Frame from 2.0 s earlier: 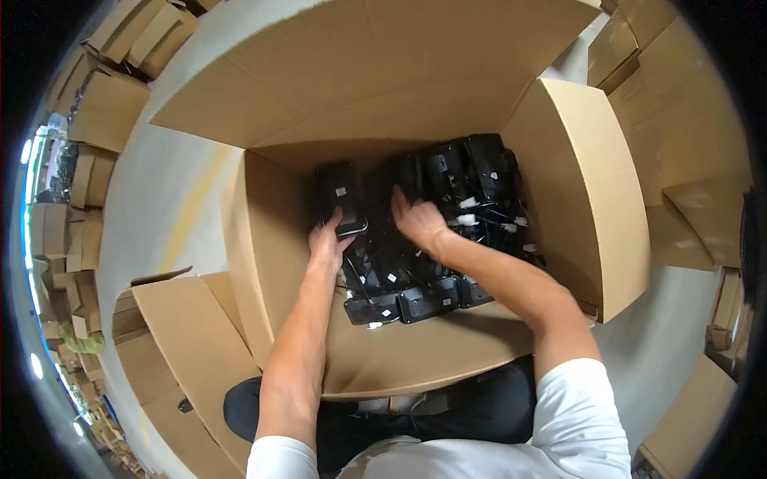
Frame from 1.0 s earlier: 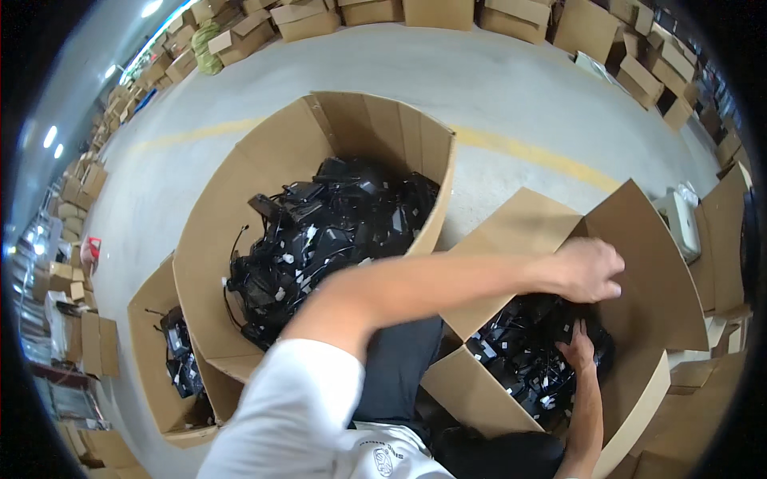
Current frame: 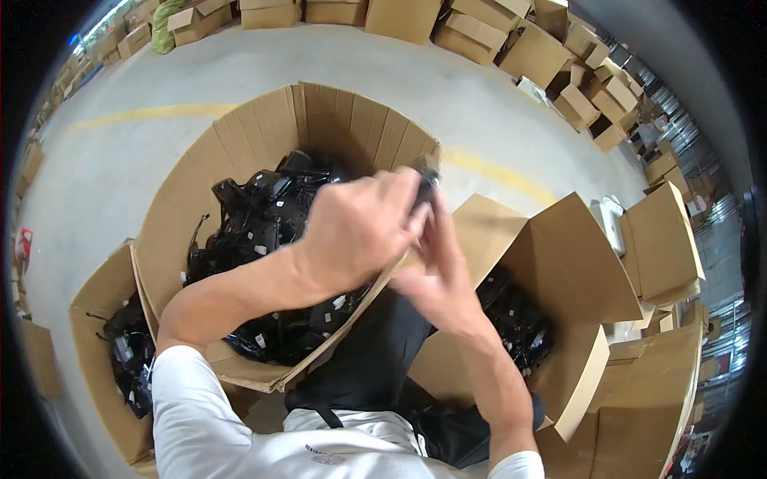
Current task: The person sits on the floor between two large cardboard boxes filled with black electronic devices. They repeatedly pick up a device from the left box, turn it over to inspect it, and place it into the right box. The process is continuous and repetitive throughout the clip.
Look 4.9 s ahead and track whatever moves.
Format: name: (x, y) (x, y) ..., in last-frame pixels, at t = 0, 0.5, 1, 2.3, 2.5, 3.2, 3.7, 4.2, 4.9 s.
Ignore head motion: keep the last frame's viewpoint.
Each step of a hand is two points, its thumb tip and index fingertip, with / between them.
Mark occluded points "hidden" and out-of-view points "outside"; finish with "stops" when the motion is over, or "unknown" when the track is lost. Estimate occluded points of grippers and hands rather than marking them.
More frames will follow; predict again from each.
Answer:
black display unit with cable: (424, 186) (554, 310) (529, 290) (520, 307) (535, 291) (469, 256) (467, 266) hidden hidden
black display unit with cable: hidden (383, 197) (374, 157) (497, 323) (517, 304) (469, 266) (486, 285) hidden hidden
left hand: (407, 214)/(404, 180) (388, 204)/(371, 191) (372, 169)/(369, 157) (521, 334)/(508, 290) (522, 335)/(521, 290) (481, 275)/(474, 264) (470, 263)/(463, 262) (524, 288)/(511, 292) (267, 199)/(260, 183)
right hand: (394, 274)/(423, 188) (556, 340)/(564, 317) (539, 325)/(546, 300) (533, 347)/(540, 330) (564, 326)/(595, 290) (471, 300)/(469, 295) (487, 305)/(495, 289) (501, 282)/(508, 273) (537, 374)/(547, 362)

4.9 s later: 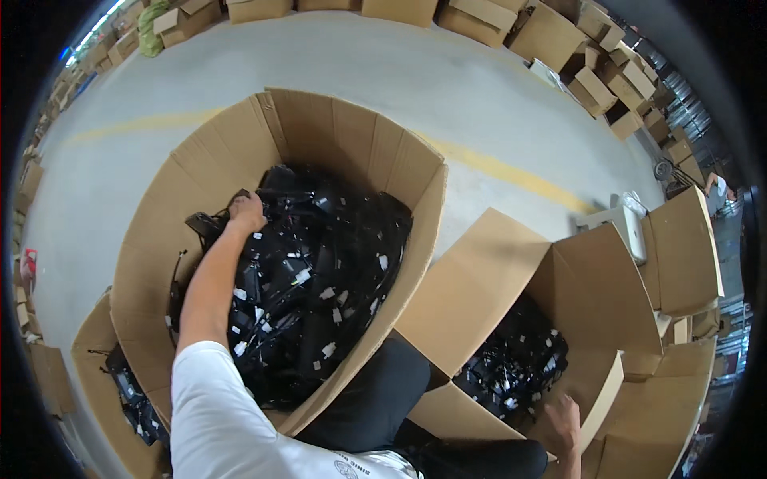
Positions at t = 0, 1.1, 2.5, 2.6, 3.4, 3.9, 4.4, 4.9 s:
black display unit with cable: (241, 204) (586, 385) (614, 431) (648, 423) (602, 342) (464, 342) (471, 340) hidden
black display unit with cable: hidden (379, 187) (590, 448) (627, 437) (597, 349) (468, 338) (469, 336) hidden
black device with white connector: hidden hidden hidden hidden hidden hidden (261, 244) (288, 250)
left hand: (258, 217)/(249, 199) (371, 182)/(370, 171) (603, 464)/(630, 407) (624, 452)/(649, 393) (586, 367)/(586, 320) (543, 297)/(565, 290) (247, 232)/(236, 220) (276, 245)/(263, 233)
right hand: (546, 410)/(558, 396) (594, 406)/(598, 386) (616, 445)/(606, 425) (654, 442)/(646, 425) (593, 377)/(595, 349) (473, 340)/(464, 341) (463, 341)/(473, 337) (504, 344)/(504, 341)

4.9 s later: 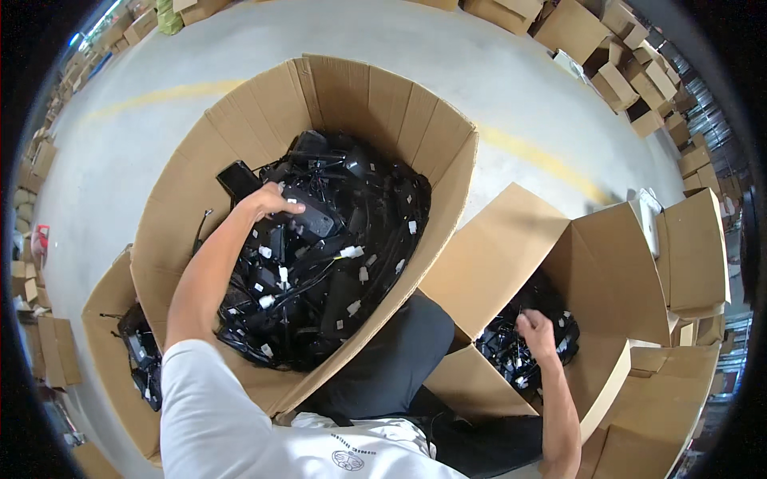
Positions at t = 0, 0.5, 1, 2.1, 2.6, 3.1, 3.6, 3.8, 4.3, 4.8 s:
black device with white connector: (308, 214) (304, 234) hidden hidden hidden hidden hidden hidden hidden hidden
black display unit with cable: (342, 291) (342, 291) (317, 296) (506, 258) (525, 444) (616, 402) (659, 398) (668, 378) (511, 344) (492, 327)
black display unit with cable: (240, 182) (240, 182) (240, 182) (245, 186) (432, 246) (554, 367) (621, 367) (644, 349) (508, 339) (489, 323)
left hand: (296, 209)/(283, 198) (309, 186)/(296, 178) (316, 286)/(323, 258) (234, 188)/(229, 175) (395, 382)/(361, 195) (548, 408)/(555, 336) (617, 409)/(645, 348) (634, 383)/(668, 320) (544, 290)/(567, 287) (286, 221)/(286, 195)
right hand: (518, 315)/(518, 312) (364, 268)/(368, 241) (381, 306)/(390, 274) (530, 294)/(523, 261) (336, 403)/(482, 313) (602, 388)/(593, 346) (616, 411)/(639, 370) (625, 399)/(656, 360) (518, 338)/(506, 345) (496, 326)/(483, 329)

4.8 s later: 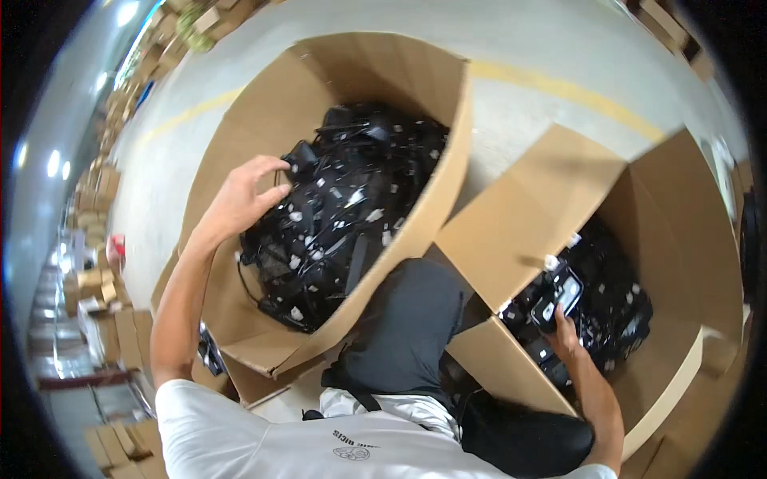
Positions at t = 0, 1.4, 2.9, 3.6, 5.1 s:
black display unit with cable: hidden (330, 135) (471, 333) (454, 328) (593, 325)
black display unit with cable: hidden hidden (433, 315) (423, 348) (596, 322)
left hand: (288, 191)/(289, 168) (312, 173)/(293, 150) (363, 366)/(370, 373) (432, 420)/(443, 320) (528, 278)/(544, 263)
right hand: (560, 301)/(549, 304) (427, 275)/(427, 247) (532, 300)/(484, 296) (507, 396)/(504, 372) (608, 332)/(593, 337)

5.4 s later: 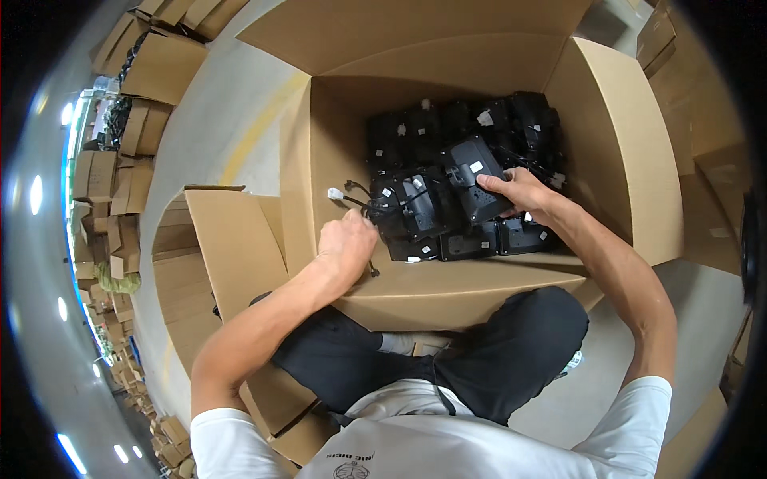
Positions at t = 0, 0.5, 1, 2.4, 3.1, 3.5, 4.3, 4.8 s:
black display unit with cable: (476, 184) (485, 188) (483, 195) (484, 200) (503, 206) (473, 199) stops
black display unit with cable: (476, 178) (486, 182) (479, 188) (477, 191) (487, 208) (474, 187) stops
black display unit with cable: hidden hidden hidden hidden hidden (255, 334) (170, 381) (124, 268)
left hand: (354, 232)/(353, 221) (411, 207)/(398, 204) (415, 204)/(411, 202) (458, 207)/(444, 162) (414, 222)/(403, 178) (265, 319)/(237, 322) (174, 393)/(169, 380) (205, 344)/(202, 340)
right hand: (479, 178)/(487, 190) (489, 184)/(497, 193) (482, 198)/(492, 201) (480, 202)/(494, 199) (505, 197)/(512, 189) (520, 176)/(527, 174) (200, 344)/(199, 300) (110, 263)/(120, 236)

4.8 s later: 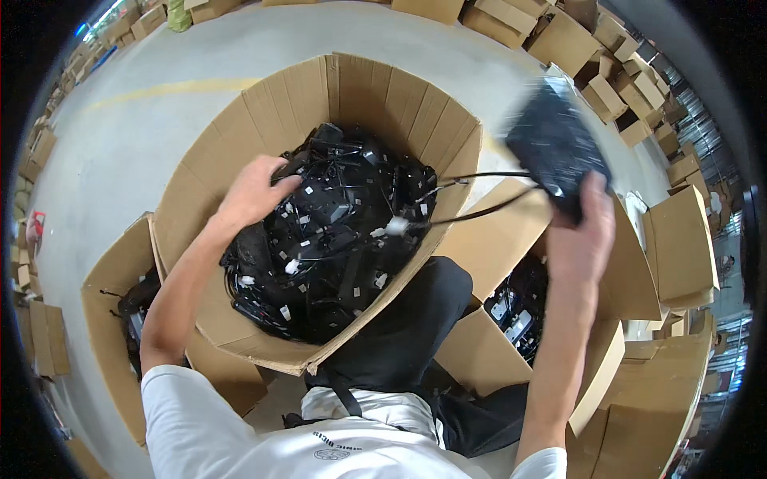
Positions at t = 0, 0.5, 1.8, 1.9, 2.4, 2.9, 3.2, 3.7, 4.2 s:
black display unit with cable: (557, 150) (600, 290) (597, 368) (586, 371) (588, 383) (569, 365) (566, 357) (557, 368) (544, 363)
black display unit with cable: hidden hidden (561, 369) (548, 374) (559, 385) (541, 369) (539, 360) (530, 369) (525, 371)
left hand: (293, 178)/(283, 165) (322, 181)/(314, 181) (574, 362)/(567, 289) (564, 358)/(553, 293) (569, 393)/(561, 324) (541, 375)/(529, 328) (538, 352)/(526, 299) (527, 374)/(528, 311) (521, 384)/(531, 337)
right hand: (599, 175)/(586, 163) (617, 318)/(610, 311) (569, 388)/(583, 357) (554, 398)/(571, 363) (561, 404)/(564, 373) (546, 387)/(554, 365) (534, 381)/(566, 364) (517, 390)/(560, 371) (523, 395)/(542, 359)

